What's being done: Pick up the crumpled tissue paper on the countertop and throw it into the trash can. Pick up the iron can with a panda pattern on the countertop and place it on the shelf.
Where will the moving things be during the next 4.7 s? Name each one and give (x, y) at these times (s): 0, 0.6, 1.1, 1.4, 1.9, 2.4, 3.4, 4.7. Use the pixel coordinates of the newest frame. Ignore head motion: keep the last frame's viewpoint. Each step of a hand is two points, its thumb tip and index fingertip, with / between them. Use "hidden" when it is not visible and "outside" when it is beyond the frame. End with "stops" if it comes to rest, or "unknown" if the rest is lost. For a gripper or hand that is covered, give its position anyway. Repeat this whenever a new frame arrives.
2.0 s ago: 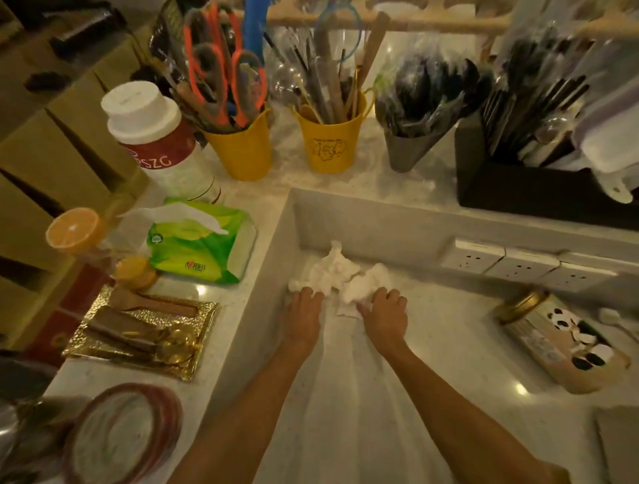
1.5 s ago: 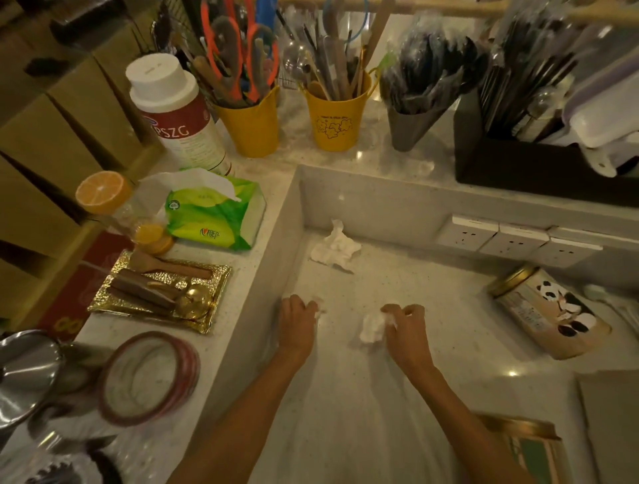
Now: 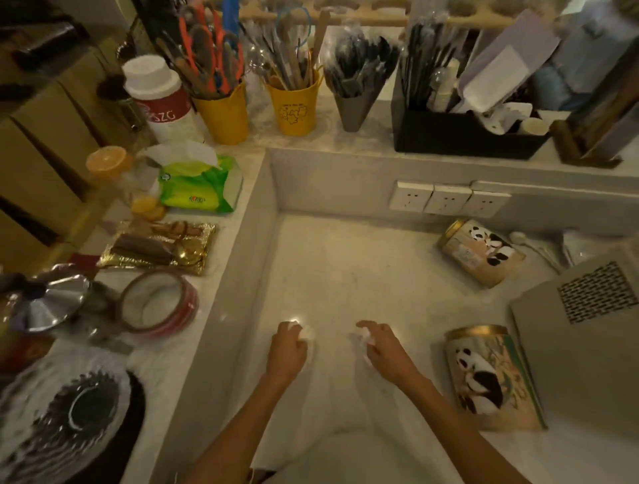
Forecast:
crumpled white tissue: (299, 330) outside outside outside (213, 463) (228, 450) stops
crumpled white tissue: (364, 335) (373, 452) outside outside (210, 473) (199, 471) hidden hidden
gold panda tin can: (491, 379) (491, 379) (491, 379) (491, 379) (491, 379) (491, 379) (491, 379) (470, 378)
left hand: (301, 342)/(301, 327) outside outside outside outside/(195, 470) outside/(197, 476) outside (475, 393)/(450, 394)
right hand: (367, 340)/(358, 328) (370, 452)/(358, 445) outside outside (210, 471)/(210, 465) (220, 473)/(216, 453) outside (503, 359)/(485, 348)

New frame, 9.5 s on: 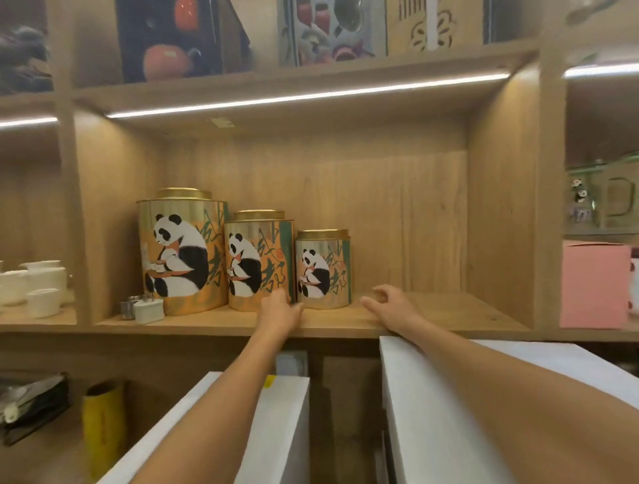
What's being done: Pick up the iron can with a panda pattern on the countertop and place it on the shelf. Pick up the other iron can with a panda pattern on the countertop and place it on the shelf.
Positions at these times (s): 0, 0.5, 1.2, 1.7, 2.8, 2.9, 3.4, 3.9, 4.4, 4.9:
left hand: (303, 303)/(290, 301) outside unknown
right hand: (359, 300)/(371, 288) (183, 467)/outside unknown

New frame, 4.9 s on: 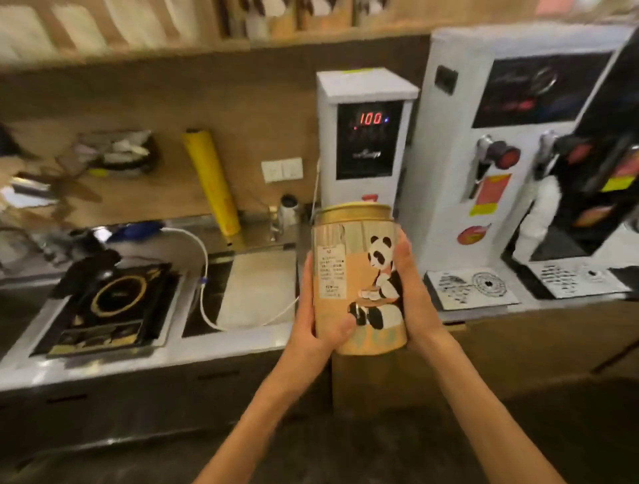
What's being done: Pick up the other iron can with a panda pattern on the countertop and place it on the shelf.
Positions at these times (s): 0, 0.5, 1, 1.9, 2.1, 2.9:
gold panda tin can with white label: (358, 279) outside outside outside outside outside
left hand: (360, 320)/(313, 254) outside outside outside (435, 8)/(413, 2) (421, 14)/(404, 15)
right hand: (393, 242)/(372, 233) outside outside outside outside (423, 5)/outside

